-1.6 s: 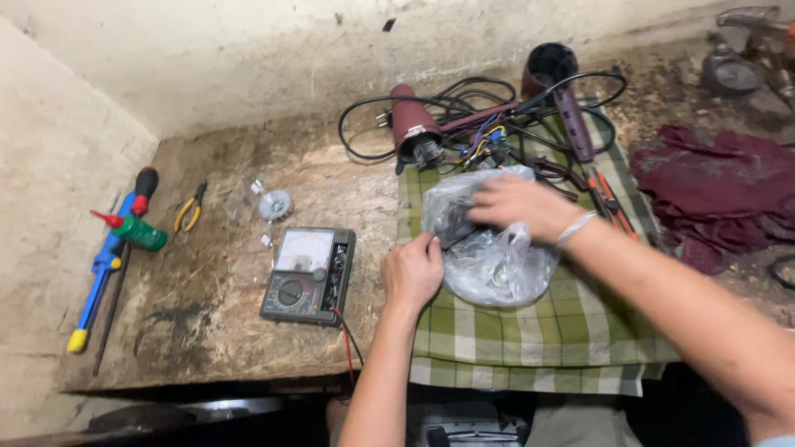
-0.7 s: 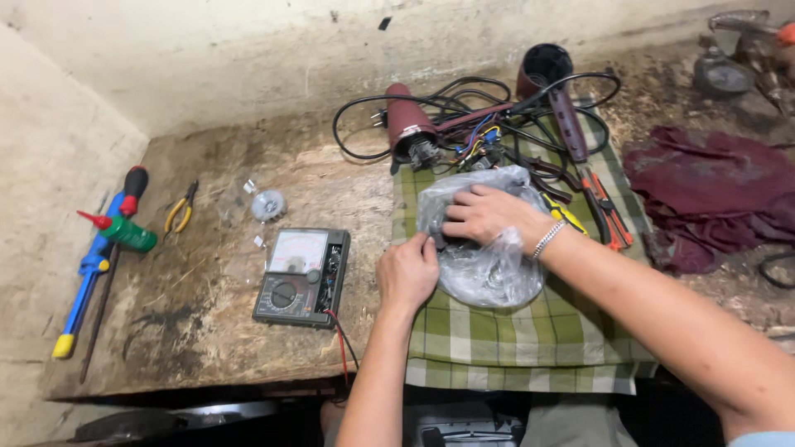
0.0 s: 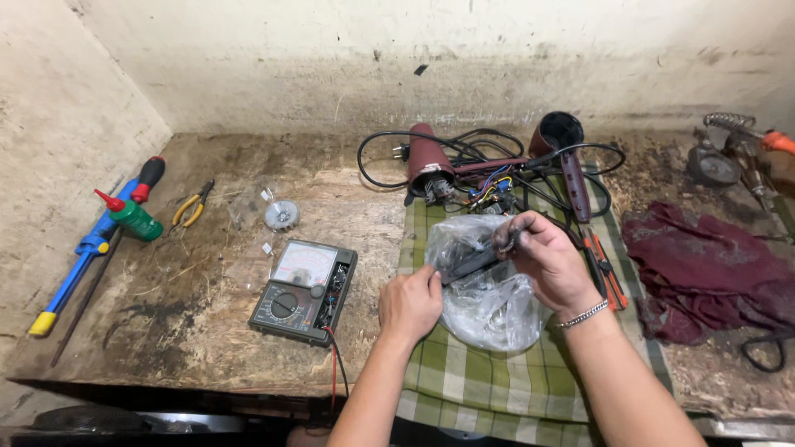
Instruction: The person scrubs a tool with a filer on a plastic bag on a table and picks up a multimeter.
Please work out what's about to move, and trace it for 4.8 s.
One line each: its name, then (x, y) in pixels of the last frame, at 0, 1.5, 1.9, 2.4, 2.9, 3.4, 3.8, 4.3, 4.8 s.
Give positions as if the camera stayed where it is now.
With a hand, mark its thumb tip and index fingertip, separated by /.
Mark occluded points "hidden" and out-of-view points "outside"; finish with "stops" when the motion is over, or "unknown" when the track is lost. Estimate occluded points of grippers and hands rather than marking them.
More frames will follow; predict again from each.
small dark metal part: (512, 238) (505, 249) (502, 248) (478, 259) (476, 258) (488, 254) (487, 255) stops
right hand: (520, 235)/(513, 229) (506, 249)/(504, 243) (506, 248)/(503, 240) (478, 264)/(477, 259) (477, 266)/(481, 258) (484, 269)/(493, 268) (486, 268)/(499, 267) (482, 271)/(492, 270) (484, 268)/(486, 261)

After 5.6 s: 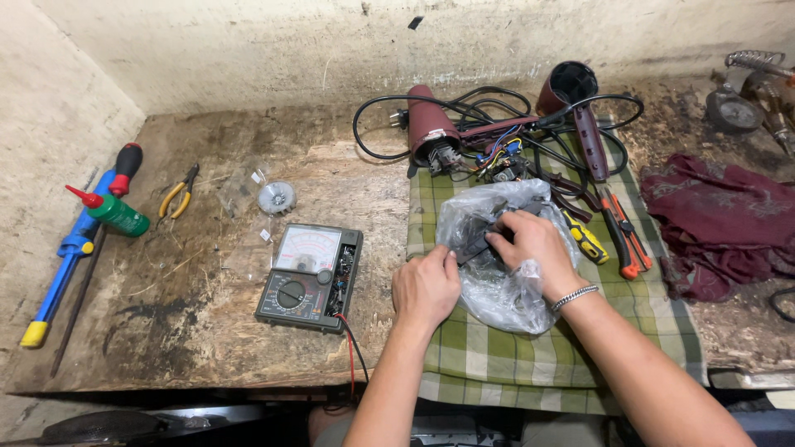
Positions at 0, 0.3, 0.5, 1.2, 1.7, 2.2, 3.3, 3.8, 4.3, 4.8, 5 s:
flat dark metal file: (482, 242) (484, 241) (485, 240) (485, 242) (490, 242) (491, 235) (497, 226) (495, 233) (489, 237) stops
right hand: (494, 238)/(497, 233) (492, 238)/(497, 231) (489, 244)/(496, 239) (487, 242)/(494, 239) (489, 243)/(498, 241) (483, 244)/(492, 243) (481, 244)/(489, 240) (480, 247)/(485, 242) (485, 243)/(492, 239) (491, 232)/(497, 230) (495, 234)/(502, 233)

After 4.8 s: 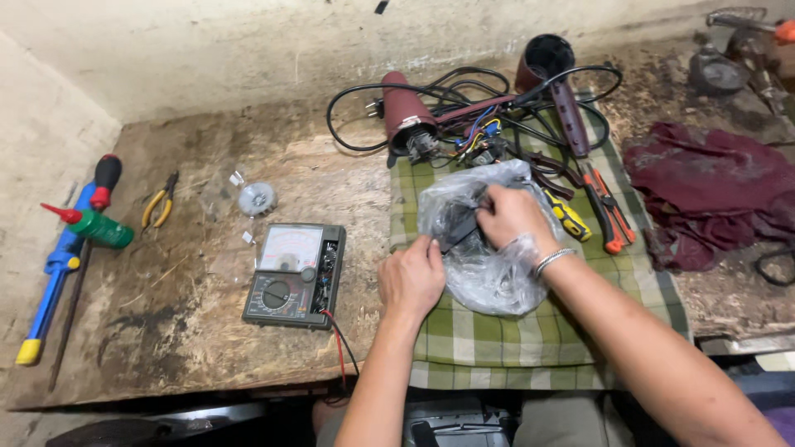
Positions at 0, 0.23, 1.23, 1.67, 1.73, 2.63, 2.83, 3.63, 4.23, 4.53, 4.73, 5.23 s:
flat dark metal file: (470, 225) (468, 225) (472, 219) (481, 218) (484, 219) (488, 221) (489, 220) (489, 222) (491, 221) (489, 220) (487, 221) (482, 215)
small dark metal part: hidden hidden hidden (525, 240) (530, 241) (485, 323) (476, 336) (465, 342) hidden hidden hidden (504, 322)
left hand: (434, 246)/(430, 258) (438, 246)/(434, 260) (436, 247)/(433, 261) (434, 252)/(435, 259) (436, 257)/(437, 259) (442, 261)/(438, 255) (442, 265)/(441, 255) (446, 265)/(438, 262) (451, 258)/(441, 255) (446, 262)/(439, 252) (440, 265)/(433, 254) (430, 255)/(431, 252)
right hand: (473, 218)/(481, 215) (477, 219)/(485, 218) (476, 227)/(484, 224) (527, 244)/(523, 235) (532, 244)/(527, 235) (492, 326)/(488, 321) (481, 343)/(475, 337) (466, 355)/(464, 349) (450, 345)/(460, 347) (456, 352)/(458, 348) (482, 339)/(482, 339) (506, 335)/(508, 335)

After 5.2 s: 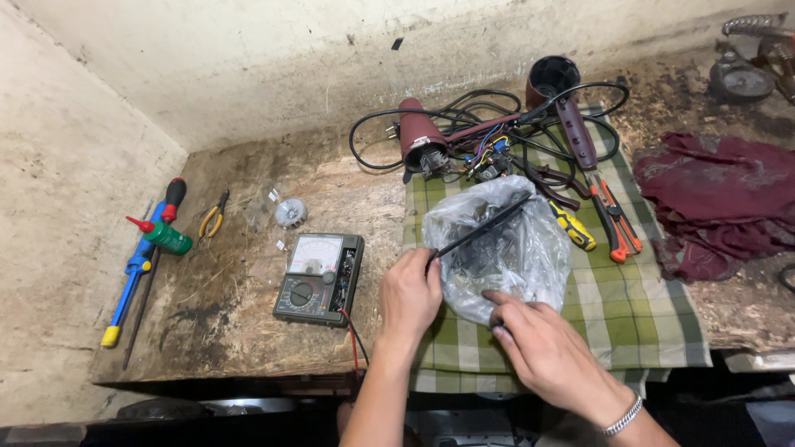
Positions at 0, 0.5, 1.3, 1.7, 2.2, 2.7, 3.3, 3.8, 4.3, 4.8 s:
flat dark metal file: (483, 226) (482, 230) (478, 236) (477, 236) (469, 239) (466, 239) (465, 239) (467, 241) (467, 239) (475, 237)
small dark metal part: (496, 323) (523, 240) (507, 226) (491, 225) hidden hidden hidden hidden hidden hidden
right hand: (497, 335)/(500, 335) (528, 238)/(517, 233) (515, 223)/(501, 215) (494, 228)/(486, 221) (479, 233)/(485, 229) (480, 232)/(481, 226) (481, 234)/(482, 228) (485, 244)/(490, 238) (482, 245)/(490, 239) (516, 254)/(521, 247)

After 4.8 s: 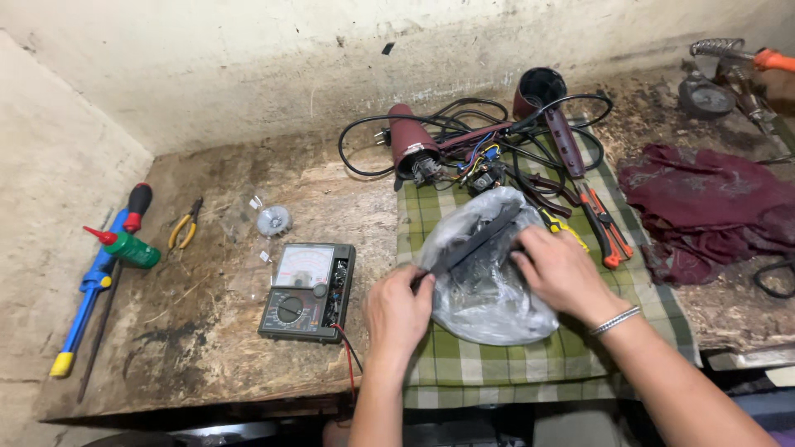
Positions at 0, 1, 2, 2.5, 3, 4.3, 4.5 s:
flat dark metal file: (473, 242) (477, 261) stops
left hand: (430, 280)/(425, 278) (444, 299)/(452, 308) (442, 295)/(447, 309) (439, 297)/(444, 309) (437, 291)/(442, 306) (439, 292)/(448, 299) (439, 293)/(448, 299)
right hand: (514, 258)/(518, 251) (480, 274)/(487, 271) (487, 255)/(490, 256) (477, 264)/(482, 266) (489, 259)/(490, 260) (474, 266)/(471, 261) (478, 263)/(474, 260)

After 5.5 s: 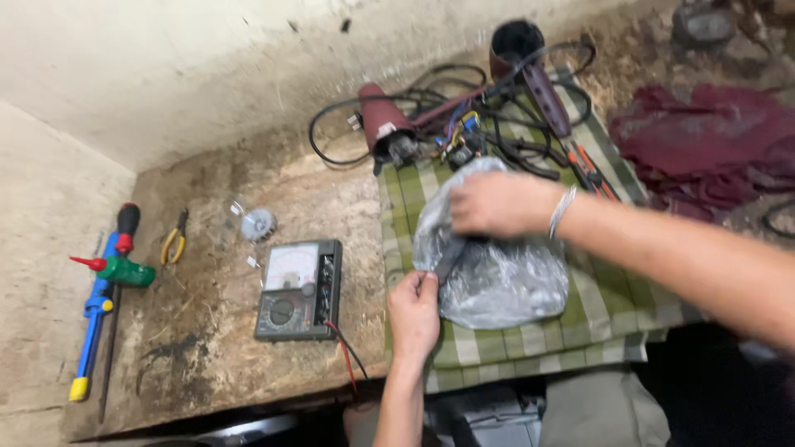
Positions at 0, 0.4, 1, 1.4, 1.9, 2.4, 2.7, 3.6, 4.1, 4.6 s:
small dark metal part: hidden hidden (517, 235) (527, 235) (513, 219) (505, 219) (502, 227) (512, 255) (472, 232) (466, 236)
right hand: (467, 233)/(468, 232) (468, 245)/(465, 241) (523, 234)/(510, 229) (532, 234)/(522, 229) (522, 222)/(506, 206) (520, 227)/(500, 212) (514, 234)/(500, 219) (520, 257)/(512, 253) (478, 239)/(474, 232) (470, 243)/(475, 236)

